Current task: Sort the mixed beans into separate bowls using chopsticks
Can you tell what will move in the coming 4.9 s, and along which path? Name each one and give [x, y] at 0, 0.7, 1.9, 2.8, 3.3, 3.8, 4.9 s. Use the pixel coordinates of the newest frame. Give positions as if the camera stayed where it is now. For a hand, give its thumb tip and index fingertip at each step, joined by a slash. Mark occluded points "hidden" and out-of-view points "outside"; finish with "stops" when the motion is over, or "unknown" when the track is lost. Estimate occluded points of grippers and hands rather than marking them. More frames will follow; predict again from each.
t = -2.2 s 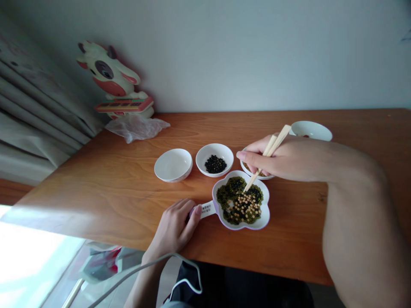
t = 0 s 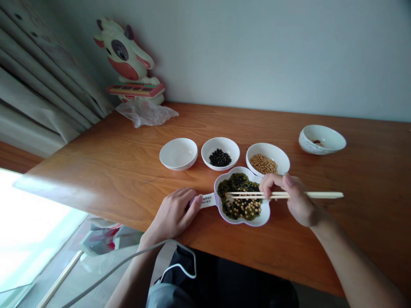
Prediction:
pair of wooden chopsticks: [280, 195] [280, 193] [321, 194] [283, 199] [281, 197] [284, 198] [278, 171]
right hand: [287, 177]/[271, 201] [287, 172]/[269, 198] [356, 198]/[301, 189] [307, 180]/[272, 205] [300, 180]/[270, 203] [305, 178]/[272, 204] [283, 171]/[280, 171]

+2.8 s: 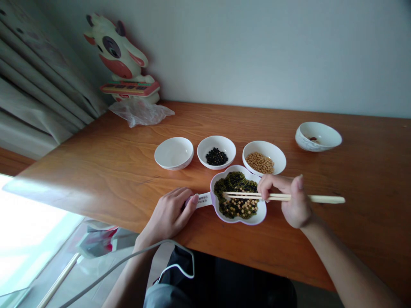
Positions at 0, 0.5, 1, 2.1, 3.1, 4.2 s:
pair of wooden chopsticks: [279, 197] [277, 195] [280, 196] [274, 169] [270, 189] [283, 191]
right hand: [302, 178]/[268, 203] [296, 177]/[266, 201] [300, 175]/[268, 202] [279, 168]/[275, 169] [264, 180]/[254, 196] [298, 170]/[267, 197]

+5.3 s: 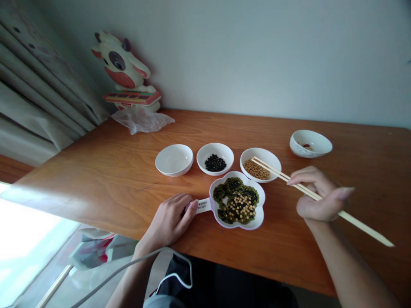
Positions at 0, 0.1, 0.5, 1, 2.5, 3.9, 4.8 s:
pair of wooden chopsticks: [308, 192] [309, 190] [296, 192] [278, 202] [298, 195] [275, 204] [279, 205]
right hand: [351, 192]/[290, 185] [356, 190]/[293, 184] [330, 168]/[284, 196] [292, 181]/[265, 211] [336, 175]/[282, 197] [284, 185]/[260, 211] [287, 188]/[267, 213]

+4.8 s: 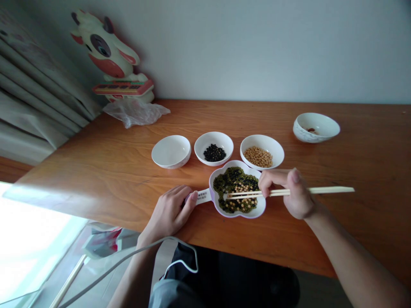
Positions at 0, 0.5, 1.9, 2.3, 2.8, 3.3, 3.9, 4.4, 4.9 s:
pair of wooden chopsticks: [283, 192] [298, 185] [289, 191] [286, 193] [299, 185] [317, 173] [288, 190] [286, 189] [282, 191]
right hand: [291, 174]/[269, 201] [327, 161]/[281, 191] [304, 171]/[272, 199] [296, 173]/[270, 201] [339, 156]/[285, 191] [388, 158]/[304, 168] [302, 161]/[276, 200] [298, 164]/[272, 199] [298, 168]/[269, 200]

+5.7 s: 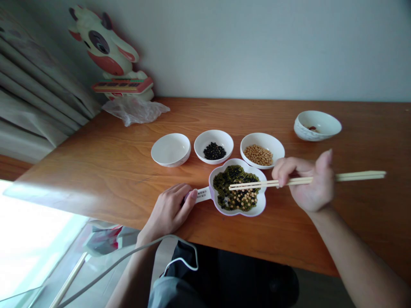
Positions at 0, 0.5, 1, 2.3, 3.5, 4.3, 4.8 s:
pair of wooden chopsticks: [297, 181] [318, 164] [300, 176] [286, 190] [281, 192] [279, 191] [277, 190]
right hand: [334, 150]/[284, 188] [392, 141]/[312, 161] [338, 144]/[289, 182] [290, 171]/[272, 199] [289, 172]/[267, 201] [293, 170]/[264, 198] [287, 169]/[263, 198]

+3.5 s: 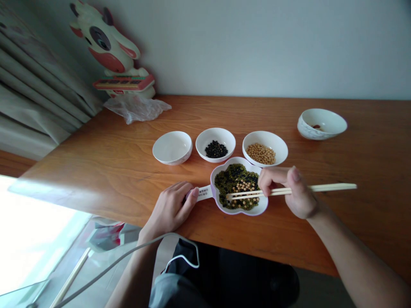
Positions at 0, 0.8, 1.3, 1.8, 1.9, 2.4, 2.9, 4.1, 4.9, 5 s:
pair of wooden chopsticks: [285, 191] [282, 190] [280, 189] [282, 189] [280, 189] [282, 189] [280, 189] [287, 187] [313, 178] [312, 176]
right hand: [293, 171]/[269, 200] [298, 169]/[267, 197] [291, 168]/[265, 197] [295, 168]/[267, 195] [293, 169]/[265, 196] [296, 168]/[267, 196] [289, 169]/[264, 196] [299, 164]/[272, 195] [363, 171]/[294, 174] [359, 170]/[293, 173]

